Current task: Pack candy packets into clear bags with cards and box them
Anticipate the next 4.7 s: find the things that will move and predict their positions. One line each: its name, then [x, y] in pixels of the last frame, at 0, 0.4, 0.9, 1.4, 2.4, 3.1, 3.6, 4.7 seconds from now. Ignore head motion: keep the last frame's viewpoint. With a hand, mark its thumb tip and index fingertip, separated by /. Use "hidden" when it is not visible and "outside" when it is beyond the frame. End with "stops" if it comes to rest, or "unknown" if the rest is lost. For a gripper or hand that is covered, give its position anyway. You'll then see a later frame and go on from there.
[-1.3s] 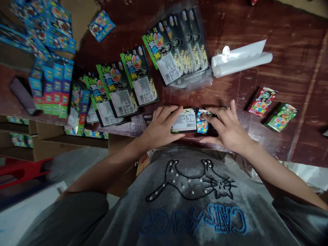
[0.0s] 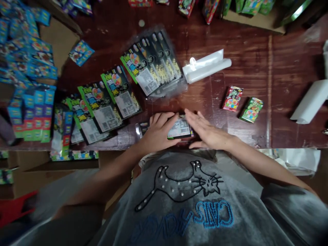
clear bag with black and green card: [172, 128] [176, 129] [173, 126] [174, 128] [174, 127] [180, 125] [174, 124] [178, 125]
red candy packet: [233, 98] [231, 99] [196, 122] [195, 125] hidden hidden hidden hidden
green candy packet: [252, 109] [240, 113] [227, 118] [214, 123] [199, 121] hidden hidden hidden
curled white label sheet: [207, 67] [207, 67] [207, 67] [207, 67] [207, 67] [207, 67] [207, 67] [200, 68]
left hand: [178, 138]/[180, 114] [180, 137]/[194, 119] [180, 135]/[185, 109] [180, 136]/[195, 118] [181, 138]/[187, 108] [178, 114]/[175, 102] [163, 105]/[167, 106] [179, 104]/[179, 104]
right hand: [188, 148]/[187, 113] [227, 121]/[231, 92] [196, 136]/[190, 122] [219, 133]/[205, 114] [206, 135]/[195, 108] [190, 109]/[187, 104] [186, 112]/[190, 102] [190, 74]/[184, 63]

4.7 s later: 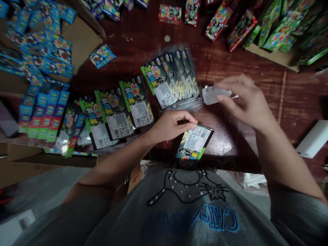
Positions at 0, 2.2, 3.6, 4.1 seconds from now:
clear bag with black and green card: [194, 146] [194, 122] [184, 153] [191, 156]
curled white label sheet: [219, 94] hidden [209, 110] [209, 110]
left hand: [197, 126]/[196, 125] [166, 135]/[151, 106] [179, 133]/[180, 127] [189, 134]/[188, 133]
right hand: [214, 103]/[210, 92] [222, 137]/[246, 114] [198, 141]/[220, 110] [202, 137]/[218, 106]

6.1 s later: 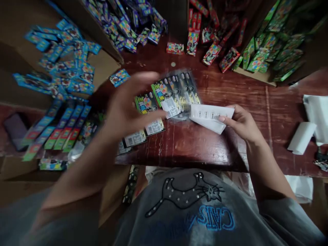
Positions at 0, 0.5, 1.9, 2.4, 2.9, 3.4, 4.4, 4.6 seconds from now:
curled white label sheet: [211, 116] [215, 135] hidden [249, 110] stops
stack of clear bags with cards: [175, 94] [175, 94] [175, 94] [180, 97] [184, 93] [189, 93] [208, 89] [208, 89]
left hand: [164, 121]/[155, 80] [213, 127]/[214, 114] [211, 103]/[209, 99] [181, 101]/[170, 87] [204, 115]/[194, 100] [206, 115]/[201, 95] [181, 113]/[181, 112] [183, 121]/[179, 112]
right hand: [219, 119]/[223, 114] [228, 127]/[230, 126] unknown

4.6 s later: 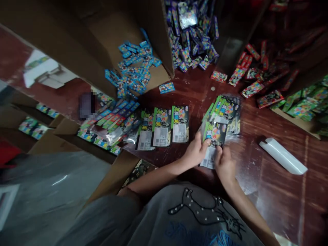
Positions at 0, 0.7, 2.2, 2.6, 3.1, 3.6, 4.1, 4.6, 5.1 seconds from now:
clear bag with black and green card: [212, 143] [207, 140] [207, 140] [207, 140] [207, 140] [207, 140] [208, 144] [206, 162] [206, 165]
blue candy packet: [167, 87] [168, 87] [230, 166] [230, 165] [230, 165] [230, 165] [230, 165] [233, 168] [232, 178]
purple candy packet: hidden hidden [250, 170] [243, 176] [243, 176] [243, 176] [243, 176] hidden hidden
red candy packet: hidden hidden [262, 89] [261, 82] [279, 113] [301, 186] [284, 186] [271, 180] [271, 180]
green candy packet: hidden hidden [305, 106] [305, 106] [302, 109] [298, 199] [294, 196] [291, 193] [291, 193]
left hand: [209, 141]/[207, 130] [166, 93]/[173, 87] [231, 165]/[237, 156] [252, 96]/[255, 83] [268, 119]/[265, 110] [269, 195]/[273, 178] [199, 152]/[214, 146] [201, 177]/[208, 151] [203, 176]/[209, 153]
right hand: [218, 149]/[215, 153] [179, 74]/[180, 48] [244, 173]/[255, 162] [263, 169]/[264, 165] [282, 116]/[307, 97] [280, 201]/[289, 178] [258, 185]/[256, 159] [231, 175]/[232, 153] [230, 183]/[239, 165]

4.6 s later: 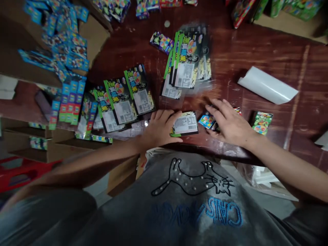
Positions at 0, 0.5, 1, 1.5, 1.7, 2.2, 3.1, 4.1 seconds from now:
clear bag with black and green card: [178, 124] [178, 127] [184, 129] [183, 124] [185, 125] [185, 122] [188, 126] [194, 125]
blue candy packet: [207, 121] [200, 132] [204, 132] [202, 124] [204, 125] [205, 124] hidden hidden
purple candy packet: hidden hidden hidden [219, 130] [216, 120] [214, 124] [208, 128] hidden
red candy packet: [236, 112] [236, 112] [236, 112] [236, 112] [236, 112] [228, 122] [216, 135] [219, 132]
left hand: [180, 140]/[180, 112] [182, 139]/[181, 114] [186, 142]/[189, 116] [186, 138]/[188, 112] [188, 139]/[188, 113] [190, 137]/[190, 111] [189, 139]/[195, 113] [193, 139]/[200, 114]
right hand: [206, 129]/[202, 105] [206, 137]/[199, 114] [203, 141]/[204, 109] [225, 136]/[213, 121] [213, 133]/[214, 108] [209, 137]/[214, 111] [216, 136]/[213, 120] [240, 144]/[245, 111]

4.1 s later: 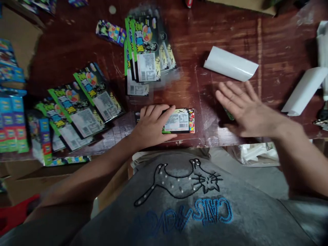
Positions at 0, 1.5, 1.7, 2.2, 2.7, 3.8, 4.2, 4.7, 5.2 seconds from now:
curled white label sheet: [231, 64] [231, 64] [231, 64] [231, 64] [231, 64] [228, 69] [217, 60] [219, 66] [219, 72]
clear bag with black and green card: [170, 121] [179, 123] [178, 123] [179, 119] [183, 120] [187, 114] stops
left hand: [174, 135]/[175, 108] [178, 120]/[174, 99] [173, 108]/[174, 101] [174, 95]/[177, 86] [182, 95]/[183, 99] [216, 79]/[223, 11] [214, 47]/[204, 57] [215, 32]/[193, 66] [201, 66]/[198, 71]
right hand: [219, 129]/[215, 95] [191, 107]/[190, 102] [190, 111]/[188, 101] [196, 105]/[196, 91] [196, 97]/[197, 98] [242, 60]/[233, 55] [236, 66]/[242, 31] [232, 66]/[228, 63] [234, 61]/[233, 60]

